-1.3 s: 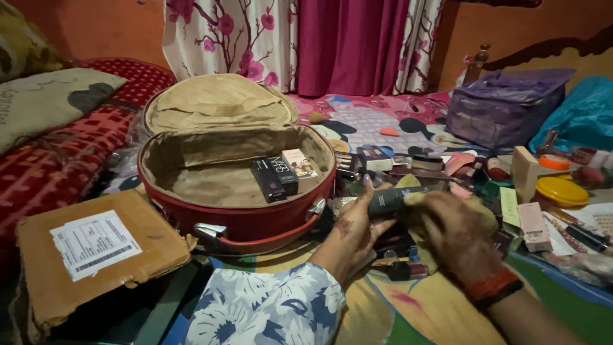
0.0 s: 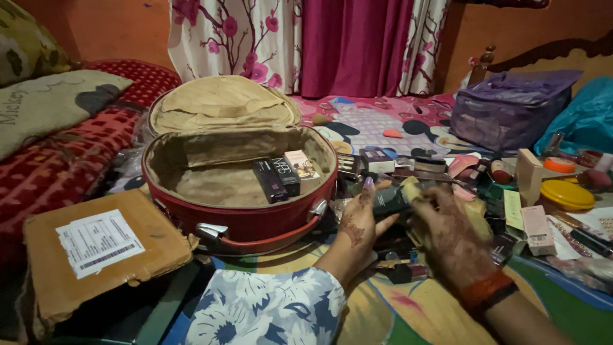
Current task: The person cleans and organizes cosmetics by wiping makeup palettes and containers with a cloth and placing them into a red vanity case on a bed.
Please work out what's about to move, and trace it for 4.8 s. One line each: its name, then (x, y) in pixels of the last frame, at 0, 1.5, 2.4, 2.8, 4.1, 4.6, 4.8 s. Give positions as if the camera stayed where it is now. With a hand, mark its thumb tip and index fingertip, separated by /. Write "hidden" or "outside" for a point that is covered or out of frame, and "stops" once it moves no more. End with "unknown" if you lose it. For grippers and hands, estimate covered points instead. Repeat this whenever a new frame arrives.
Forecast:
long black cosmetic box with blue lettering: (395, 199) (410, 200) (406, 190) (411, 201) (367, 183) (372, 186) (371, 177)
olive-yellow cloth: (441, 213) (441, 224) (441, 229) (431, 219) (440, 148) (406, 173) (406, 173)
left hand: (367, 183)/(389, 186) (401, 216)/(406, 181) (395, 202)/(390, 170) (401, 215)/(405, 181) (372, 172)/(364, 158) (369, 169)/(335, 147) (365, 164)/(330, 145)
right hand: (420, 222)/(405, 198) (460, 211)/(445, 186) (455, 194)/(448, 188) (440, 210)/(436, 199) (471, 106)/(473, 93) (402, 206)/(396, 183) (401, 211)/(399, 176)

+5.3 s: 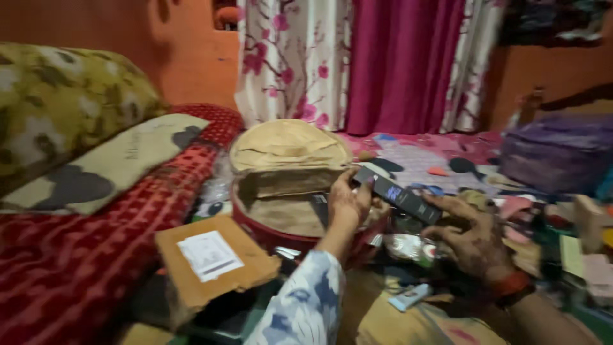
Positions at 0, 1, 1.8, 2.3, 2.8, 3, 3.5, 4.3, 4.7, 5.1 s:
long black cosmetic box with blue lettering: (395, 195) (325, 200) (312, 203) (325, 198) stops
olive-yellow cloth: (471, 203) (471, 203) (471, 203) (471, 203) (441, 202) (456, 217) (491, 218) (584, 210) stops
navy Double Trouble box sleeve: (414, 183) (414, 183) (414, 183) (414, 183) (414, 183) (414, 183) (414, 183) (416, 191) (445, 199) (453, 204)
left hand: (372, 187)/(363, 179) (321, 240)/(319, 233) (311, 230)/(308, 226) (362, 164)/(361, 155) (435, 237)/(426, 220) (422, 224)/(422, 208) (421, 222)/(413, 200) (411, 194)/(421, 198) (431, 197)/(437, 192) (449, 209)/(434, 196)
right hand: (431, 229)/(427, 207) (333, 219)/(339, 212) (328, 220)/(327, 208) (383, 173)/(384, 165) (446, 220)/(454, 180) (454, 234)/(458, 214) (482, 204)/(479, 192) (442, 222)/(439, 204) (467, 249)/(467, 223) (458, 268)/(471, 235)

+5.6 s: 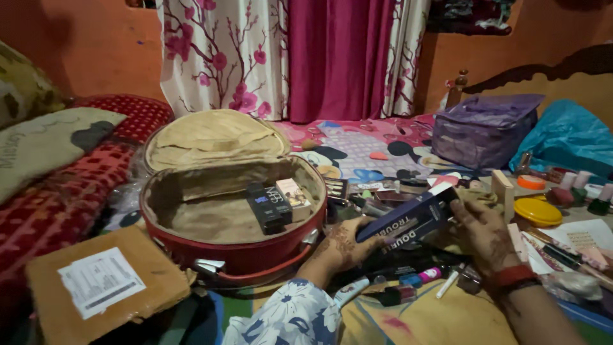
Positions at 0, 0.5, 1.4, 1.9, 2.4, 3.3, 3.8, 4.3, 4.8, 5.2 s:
olive-yellow cloth: (476, 201) (476, 201) (476, 201) (476, 201) (476, 201) (454, 216) (423, 223) (442, 217) (414, 217) (410, 220)
navy Double Trouble box sleeve: (402, 222) (411, 234) (388, 234) (363, 233) stops
white box tray with black insert: (443, 195) (482, 209) (412, 197) (398, 216) (386, 221) (374, 253) stops
rose-gold makeup tube with navy band: hidden (477, 210) (404, 199) (405, 218) (417, 202) (384, 216) (400, 237) (411, 221) (420, 212) (413, 220)
left hand: (387, 243)/(376, 224) (389, 236)/(379, 224) (381, 211)/(378, 198) (394, 226)/(379, 213) (363, 211)/(327, 209) (379, 220)/(386, 213) (393, 229)/(406, 219) (391, 225)/(404, 220) (405, 225)/(389, 224) (391, 221)/(401, 228)
right hand: (455, 204)/(446, 201) (524, 202)/(513, 201) (442, 210)/(461, 187) (411, 228)/(412, 215) (434, 204)/(423, 214) (468, 206)/(476, 200) (415, 206)/(417, 198) (448, 197)/(437, 185) (427, 218)/(420, 204) (425, 223)/(419, 218)

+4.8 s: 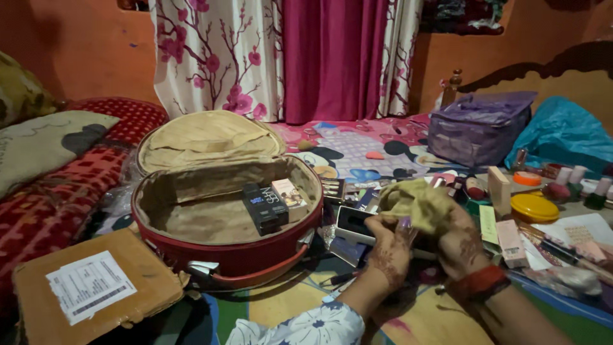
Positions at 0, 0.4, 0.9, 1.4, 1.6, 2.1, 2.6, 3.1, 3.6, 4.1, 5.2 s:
olive-yellow cloth: (417, 206) (411, 210) (415, 205) (423, 207) (423, 204) (412, 211) (415, 211) (445, 200) (416, 219) (443, 221) (436, 214)
rose-gold makeup tube with navy band: (421, 206) (415, 213) (426, 207) (422, 226) (420, 227) (413, 225) (408, 232) (420, 211) (413, 211) (394, 217) (406, 229)
left hand: (406, 219)/(389, 218) (392, 215)/(402, 222) (413, 223)/(409, 228) (424, 241)/(410, 225) (414, 226)/(415, 240) (410, 242)/(414, 230) (410, 225)/(414, 253) (397, 219)/(415, 252) (393, 236)/(377, 225) (392, 208)/(390, 204) (398, 230)/(397, 222)
right hand: (428, 211)/(421, 197) (426, 216)/(420, 212) (452, 206)/(440, 197) (469, 200)/(449, 193) (468, 204)/(447, 198) (456, 195)/(434, 195) (443, 214)/(432, 203) (460, 207)/(464, 187) (427, 225)/(422, 213) (412, 241)/(413, 207) (436, 206)/(434, 196)

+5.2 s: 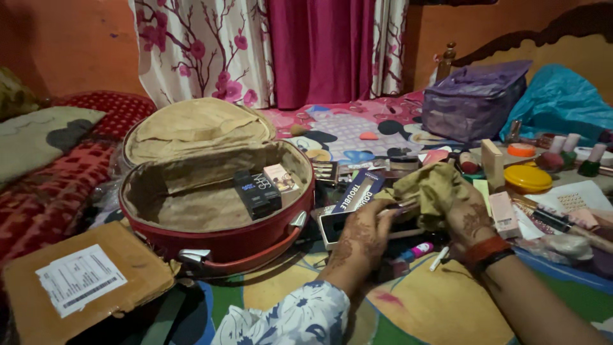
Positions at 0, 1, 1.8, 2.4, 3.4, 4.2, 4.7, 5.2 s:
olive-yellow cloth: (428, 192) (426, 194) (439, 193) (432, 192) (426, 206) (414, 202) (418, 204) (463, 180)
white box tray with black insert: (350, 228) (350, 228) (350, 228) (350, 228) (350, 228) (350, 228) (362, 229) (352, 213)
rose-gold makeup tube with navy band: (400, 209) (411, 219) (428, 216) (428, 213) (388, 199) (331, 186) hidden hidden
left hand: (392, 211)/(392, 203) (414, 223)/(407, 216) (411, 219)/(421, 235) (407, 227)/(405, 230) (372, 195)/(374, 216) (342, 182)/(336, 190) (338, 195)/(336, 184) (365, 227)/(358, 182)
right hand: (432, 186)/(430, 176) (428, 188)/(428, 175) (447, 184)/(444, 176) (447, 184)/(438, 177) (426, 205)/(428, 185) (410, 210)/(420, 182) (419, 218)/(421, 197) (457, 190)/(487, 155)

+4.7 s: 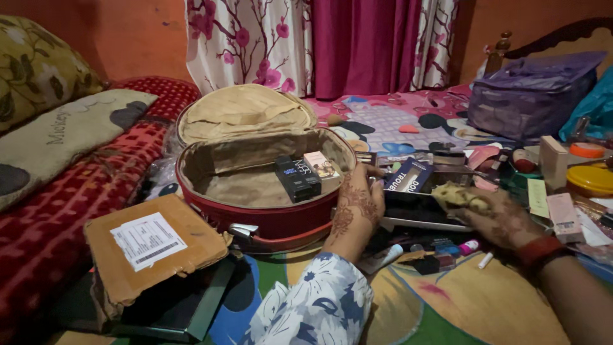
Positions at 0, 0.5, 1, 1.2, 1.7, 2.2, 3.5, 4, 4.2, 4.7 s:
olive-yellow cloth: (460, 198) (514, 175) (468, 194) (470, 195) (461, 190) (459, 197) (461, 202) (434, 203) (449, 202) (424, 200)
white box tray with black insert: (421, 211) (457, 180) (438, 201) (437, 205) (437, 202) (436, 204) (426, 215) (412, 223) (419, 219) (397, 229)
left hand: (379, 183)/(378, 171) (407, 216)/(403, 170) (409, 229)/(395, 194) (409, 231)/(397, 195) (404, 231)/(397, 195) (399, 228)/(392, 197) (409, 233)/(411, 197) (401, 230)/(404, 195) (401, 233)/(409, 200) (404, 228)/(394, 198)
right hand: (460, 212)/(463, 191) (506, 184)/(544, 150) (452, 219)/(424, 190) (449, 206)/(433, 184) (455, 205)/(449, 189) (470, 207)/(458, 186) (445, 217)/(429, 206) (437, 231)/(411, 206) (464, 227)/(449, 209) (431, 238)/(408, 206)

